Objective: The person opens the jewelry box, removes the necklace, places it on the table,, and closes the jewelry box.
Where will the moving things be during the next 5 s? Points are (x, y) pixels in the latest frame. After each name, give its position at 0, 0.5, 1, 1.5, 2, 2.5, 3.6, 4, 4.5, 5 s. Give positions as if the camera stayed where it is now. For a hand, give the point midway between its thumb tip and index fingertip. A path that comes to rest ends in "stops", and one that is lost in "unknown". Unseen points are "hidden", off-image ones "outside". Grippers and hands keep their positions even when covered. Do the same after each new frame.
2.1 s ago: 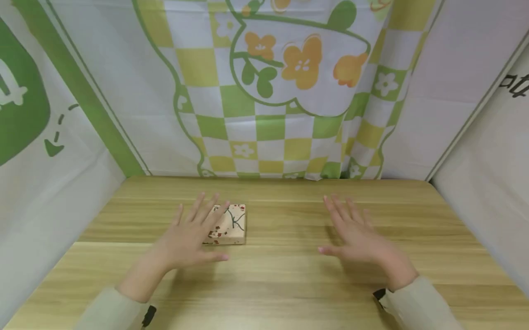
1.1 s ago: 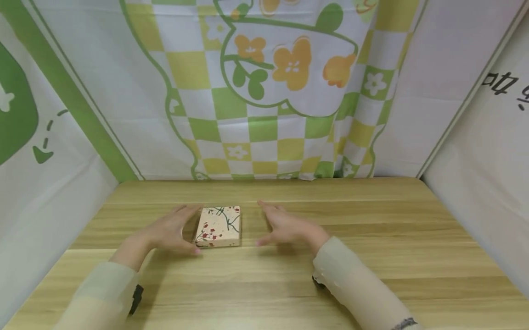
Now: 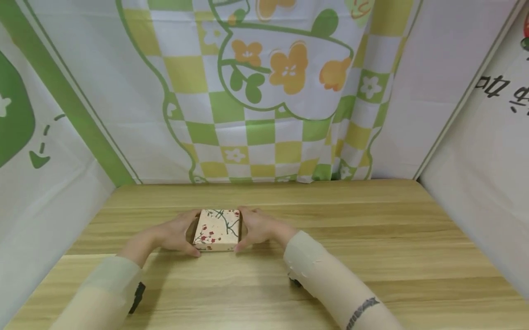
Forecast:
floral box lid: (217, 229) (225, 229) (239, 218) (264, 221) (281, 223) (282, 226) (275, 226) (275, 227) (278, 227) (280, 227)
left hand: (197, 229) (203, 229) (219, 218) (241, 221) (257, 224) (255, 228) (251, 226) (252, 227) stops
right hand: (231, 225) (237, 224) (252, 215) (277, 221) (294, 223) (295, 224) (288, 226) (281, 229) (283, 231) (286, 230)

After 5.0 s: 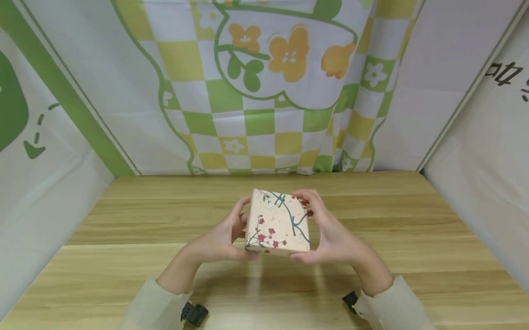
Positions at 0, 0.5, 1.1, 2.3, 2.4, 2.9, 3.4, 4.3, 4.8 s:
floral box lid: (278, 221) (281, 223) (282, 218) (333, 216) (335, 222) (338, 255) (344, 258) (335, 260) (335, 260)
jewelry box base: hidden hidden (266, 248) (261, 222) (259, 222) (259, 218) (263, 221) (279, 223) (277, 225)
black foam insert: hidden hidden hidden (260, 222) (259, 221) (258, 218) (262, 220) (278, 223) (277, 225)
silver chain necklace: hidden hidden hidden (262, 226) (261, 226) (259, 222) (263, 225) (278, 227) (277, 229)
left hand: (252, 223) (255, 225) (254, 226) (235, 222) (234, 223) (235, 223) (237, 223) (252, 224) (253, 225)
right hand: (284, 224) (287, 223) (291, 217) (337, 216) (339, 221) (337, 250) (344, 254) (291, 204) (284, 212)

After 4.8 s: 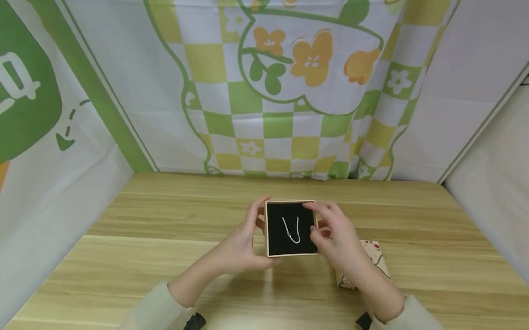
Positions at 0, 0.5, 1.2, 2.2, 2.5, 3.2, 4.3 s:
jewelry box base: (292, 228) (288, 226) (287, 230) (289, 233) (290, 233) (288, 233) (279, 239)
black foam insert: (292, 228) (288, 226) (288, 230) (291, 233) (291, 232) (289, 231) (281, 234)
silver chain necklace: (292, 233) (290, 231) (289, 234) (292, 238) (292, 239) (291, 239) (283, 239)
left hand: (268, 227) (266, 224) (266, 228) (267, 231) (267, 231) (266, 229) (256, 236)

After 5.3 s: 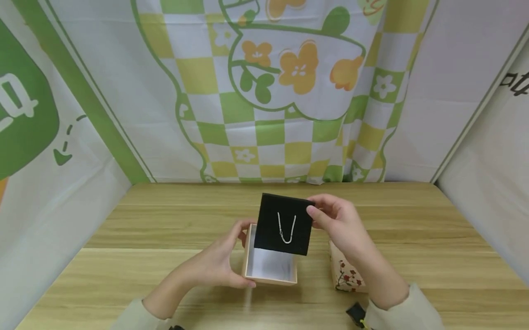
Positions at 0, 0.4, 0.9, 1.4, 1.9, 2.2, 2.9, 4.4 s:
jewelry box base: (271, 258) (263, 259) (255, 258) (251, 258) (248, 262) (243, 263) (243, 266) (241, 270)
black foam insert: (284, 225) (287, 223) (289, 218) (293, 214) (289, 223) (284, 230) (281, 237) (279, 242)
silver chain necklace: (286, 231) (289, 229) (290, 225) (294, 222) (289, 229) (284, 236) (281, 243) (280, 248)
left hand: (250, 251) (245, 254) (238, 252) (235, 252) (228, 255) (225, 257) (226, 253) (256, 239)
right hand: (297, 205) (300, 203) (302, 199) (307, 195) (300, 204) (295, 209) (292, 215) (289, 218)

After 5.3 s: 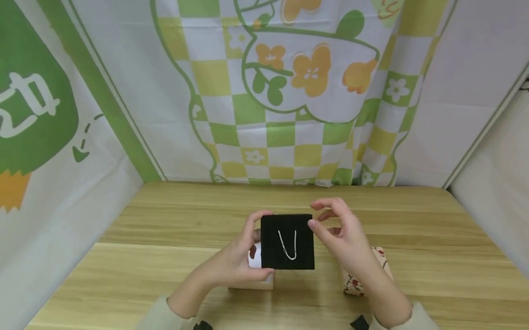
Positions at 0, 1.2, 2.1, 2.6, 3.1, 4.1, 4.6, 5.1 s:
black foam insert: (288, 241) (283, 235) (282, 237) (283, 239) (285, 250) (282, 250) stops
silver chain necklace: (288, 247) (285, 240) (283, 240) (284, 239) (292, 235) (292, 237) (295, 232) (303, 219)
right hand: (300, 214) (282, 249) (284, 246) (287, 244) (296, 231) (297, 237) (312, 224) (325, 202)

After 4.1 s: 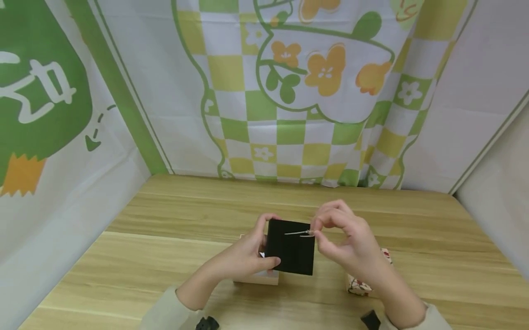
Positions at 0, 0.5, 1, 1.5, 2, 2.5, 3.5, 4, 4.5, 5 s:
black foam insert: (290, 247) (288, 247) (287, 247) (286, 247) (287, 249) (295, 254) (287, 234) (286, 232) (280, 232) (279, 225)
silver chain necklace: (303, 234) (306, 229) (317, 216) (316, 212) (321, 205) (324, 203) (341, 186) (356, 185) (415, 191) (363, 193)
left hand: (274, 239) (273, 238) (273, 238) (271, 238) (272, 239) (277, 243) (268, 235) (268, 233) (264, 233) (262, 230)
right hand: (308, 233) (323, 222) (338, 200) (336, 193) (345, 183) (345, 173) (388, 151) (411, 151) (423, 144) (385, 162)

